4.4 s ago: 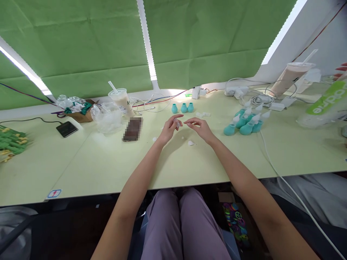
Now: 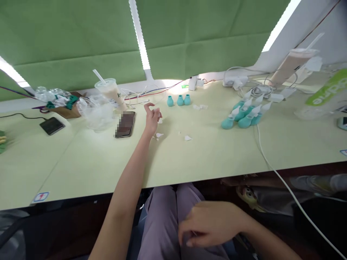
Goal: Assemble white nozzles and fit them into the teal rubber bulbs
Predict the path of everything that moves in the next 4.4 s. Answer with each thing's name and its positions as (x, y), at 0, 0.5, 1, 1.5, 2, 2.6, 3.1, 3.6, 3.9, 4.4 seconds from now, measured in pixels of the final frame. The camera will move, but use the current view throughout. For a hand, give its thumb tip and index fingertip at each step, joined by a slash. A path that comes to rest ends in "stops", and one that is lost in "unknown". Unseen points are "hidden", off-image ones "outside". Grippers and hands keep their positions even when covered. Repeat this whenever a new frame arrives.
white nozzle cone: (188, 137) (186, 139) (189, 132) (186, 128) (187, 128) (187, 128) (187, 128) hidden hidden hidden
white nozzle cone: (159, 135) (159, 135) (159, 135) (159, 135) (159, 136) (166, 132) (167, 132) stops
white nozzle cone: hidden hidden hidden (150, 135) (150, 135) (150, 135) (154, 131) (158, 127) (168, 123) (171, 122)
small white nozzle insert: (159, 112) (161, 115) (174, 121) (156, 113) (157, 116) (159, 114) (145, 109) (150, 111) (151, 111) hidden
left hand: (160, 107)/(155, 107) (163, 111)/(160, 112) (177, 120)/(178, 120) (158, 108)/(160, 111) (160, 115)/(158, 116) (161, 115)/(160, 115) (148, 109)/(146, 111) (153, 110)/(152, 111) (153, 110)/(152, 111) (154, 119)/(153, 118)
right hand: (191, 235)/(183, 237) (188, 142)/(185, 136) (191, 136)/(186, 130) (185, 131)/(184, 126) (159, 137)/(156, 136) (168, 133)/(165, 133) (149, 136)/(148, 136) (160, 128)/(157, 126) (172, 123)/(166, 123) (174, 123)/(168, 123)

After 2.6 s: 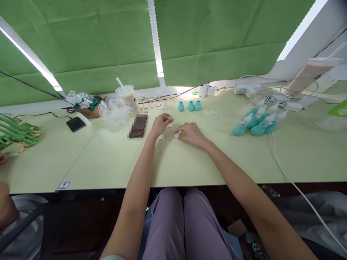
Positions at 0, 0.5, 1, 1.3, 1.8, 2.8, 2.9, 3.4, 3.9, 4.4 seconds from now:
white nozzle cone: (162, 136) (166, 133) (170, 130) (180, 126) (183, 126) stops
white nozzle cone: (170, 125) (170, 125) (170, 125) (170, 125) (170, 125) (181, 121) (180, 121) (181, 115) (180, 118) (179, 119)
small white nozzle insert: (171, 118) (158, 113) (163, 115) (163, 114) hidden hidden hidden (163, 125) (166, 123) (172, 121)
left hand: (173, 118)/(172, 118) (161, 112)/(159, 114) (165, 114)/(165, 114) (166, 114)/(165, 115) (166, 122)/(165, 121) (182, 123)/(181, 120) (181, 123)/(180, 119) (168, 128)/(168, 120) (173, 123)/(172, 122) (177, 126)/(173, 121)
right hand: (179, 136)/(176, 135) (160, 137)/(159, 137) (172, 130)/(169, 128) (183, 126)/(178, 126) (185, 126)/(179, 127) (182, 124)/(179, 121) (180, 123)/(177, 118) (181, 118)/(181, 114) (181, 120)/(179, 116) (180, 120)/(179, 117)

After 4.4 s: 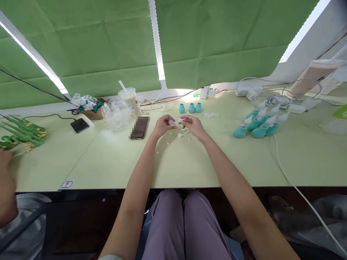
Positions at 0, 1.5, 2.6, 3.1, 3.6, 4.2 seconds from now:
white nozzle cone: (179, 121) (186, 123) (188, 119) (202, 109) (202, 106) (196, 110)
small white nozzle insert: (172, 123) (182, 124) hidden hidden hidden hidden
teal rubber bulb: (182, 109) (182, 109) (182, 109) (180, 108) (182, 112) (183, 120)
left hand: (178, 127)/(174, 122) (185, 125)/(185, 128) (183, 117)/(186, 126) (181, 108)/(176, 105) (185, 115)/(184, 109) (187, 121)/(186, 117)
right hand: (180, 122)/(180, 119) (186, 122)/(184, 123) (184, 122)/(184, 119) (203, 105)/(200, 108) (199, 107)/(195, 104) (194, 111)/(192, 111)

